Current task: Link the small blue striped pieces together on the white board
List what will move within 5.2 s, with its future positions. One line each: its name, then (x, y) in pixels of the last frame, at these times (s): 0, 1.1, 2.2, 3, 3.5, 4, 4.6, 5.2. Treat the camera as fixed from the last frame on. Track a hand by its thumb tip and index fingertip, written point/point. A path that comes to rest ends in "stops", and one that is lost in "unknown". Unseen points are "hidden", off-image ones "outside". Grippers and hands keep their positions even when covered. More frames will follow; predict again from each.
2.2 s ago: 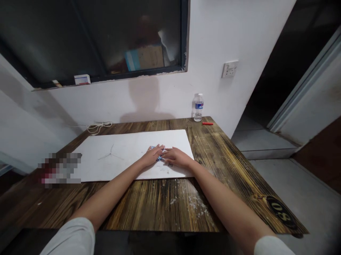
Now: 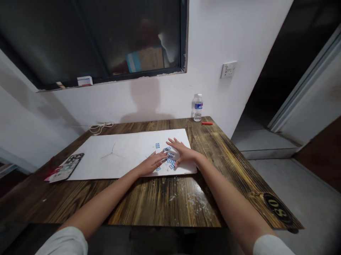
bunch of blue striped pieces: (169, 159) (160, 163) (162, 161) (167, 156) (166, 157) (166, 158) (172, 157) (171, 157)
left hand: (163, 162)/(169, 156) (156, 169)/(157, 158) (154, 179)/(159, 175) (164, 177)/(169, 170) (165, 161)/(165, 150) (161, 176)/(167, 166) (167, 162)/(168, 152) (166, 164)/(165, 158)
right hand: (174, 168)/(166, 143) (172, 169)/(165, 166) (171, 160)/(169, 158) (171, 151)/(171, 155) (171, 157)/(170, 160) (172, 156)/(171, 158) (173, 149)/(171, 150) (175, 150)/(173, 152)

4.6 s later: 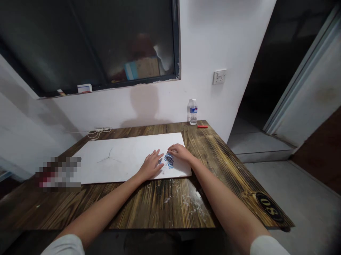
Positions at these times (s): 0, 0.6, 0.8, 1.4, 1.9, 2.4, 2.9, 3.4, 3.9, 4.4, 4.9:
bunch of blue striped pieces: (168, 160) (167, 160) (168, 160) (168, 161) (168, 159) (167, 160) (168, 157) (158, 154) (151, 151) (153, 152) (158, 156)
left hand: (163, 164)/(164, 155) (162, 167)/(162, 161) (160, 165)/(160, 162) (165, 168)/(163, 166) (162, 165)/(164, 163) (162, 164)/(165, 162) (162, 163)/(164, 161) (157, 156)/(159, 155) (152, 150)/(149, 152) (155, 152)/(153, 152) (157, 155)/(158, 156)
right hand: (168, 151)/(167, 153) (171, 153)/(169, 155) (170, 154)/(169, 155) (170, 154)/(169, 155) (169, 155)/(168, 154) (168, 160)/(167, 155) (169, 157)/(171, 156) (158, 155)/(162, 158) (172, 167)/(169, 159) (171, 162)/(170, 161) (159, 154)/(161, 154)

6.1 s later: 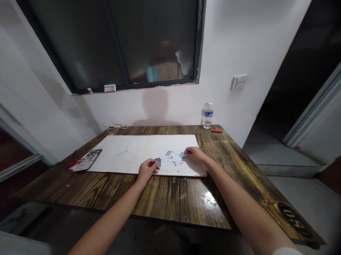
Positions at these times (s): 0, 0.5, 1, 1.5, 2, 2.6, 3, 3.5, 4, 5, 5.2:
bunch of blue striped pieces: (158, 163) (162, 161) (158, 159) (155, 157) (157, 158) (164, 163) (160, 160) stops
small blue striped piece: hidden hidden hidden hidden hidden (184, 155) (184, 155) (185, 155) (186, 155) (173, 154) (167, 156)
left hand: (159, 162)/(156, 162) (161, 162)/(160, 164) (159, 159)/(157, 160) (156, 157)/(154, 158) (158, 158)/(156, 159) (164, 163)/(162, 165) (161, 160)/(158, 161) stops
right hand: (185, 156)/(185, 155) (161, 165)/(167, 160) (180, 150)/(182, 151) (183, 159)/(183, 153) (182, 154)/(183, 154) (165, 161)/(169, 163) (176, 152)/(176, 156) (184, 156)/(186, 153) (184, 157)/(187, 154) (174, 153)/(176, 153) (169, 156)/(171, 157)

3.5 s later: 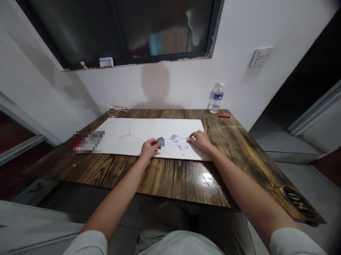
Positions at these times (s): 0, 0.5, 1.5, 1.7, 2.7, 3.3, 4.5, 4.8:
small blue striped piece: (189, 139) (190, 139) (179, 137) (173, 140) hidden hidden hidden hidden
small blue striped piece: hidden hidden hidden hidden hidden hidden (190, 144) (182, 142)
right hand: (188, 140)/(190, 138) (188, 141)/(191, 139) (179, 137)/(181, 137) (174, 140)/(176, 141) (169, 146)/(171, 148) (193, 146)/(190, 141) (192, 144)/(191, 143) (181, 143)/(180, 143)

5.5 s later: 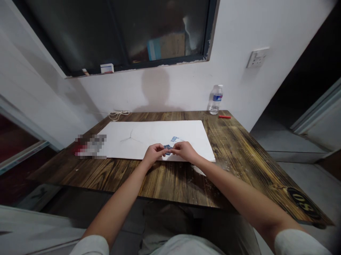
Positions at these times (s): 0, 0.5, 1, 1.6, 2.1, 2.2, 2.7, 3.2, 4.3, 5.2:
small blue striped piece: hidden (186, 146) (182, 148) (183, 148) (181, 137) (180, 137) hidden hidden hidden hidden
left hand: (169, 150)/(165, 152) (164, 145)/(160, 147) (164, 145)/(160, 147) (164, 145)/(160, 147) (164, 145)/(160, 147) (164, 145)/(160, 147) (166, 147)/(162, 149) (167, 150)/(164, 151) (166, 147)/(162, 148) (166, 147)/(162, 148)
right hand: (168, 150)/(173, 153) (184, 145)/(186, 144) (183, 147)/(185, 149) (185, 148)/(184, 149) (183, 137)/(183, 138) (182, 137)/(182, 138) (170, 148)/(171, 151) (169, 149)/(173, 153) (190, 142)/(191, 140) (192, 142)/(192, 145)

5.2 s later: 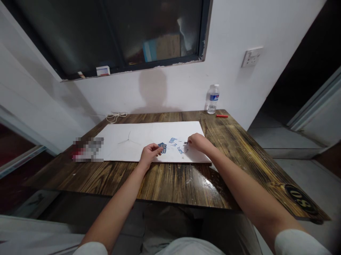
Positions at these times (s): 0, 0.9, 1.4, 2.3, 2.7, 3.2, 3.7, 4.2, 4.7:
small blue striped piece: (180, 150) hidden hidden (181, 150) (181, 150) (181, 149) (172, 144) hidden hidden
right hand: (190, 143)/(190, 145) (165, 150)/(170, 155) (168, 148)/(172, 152) (184, 147)/(187, 148) (185, 147)/(185, 149) (184, 146)/(185, 148) (170, 145)/(173, 147) (165, 151)/(171, 154) (164, 155)/(172, 157)

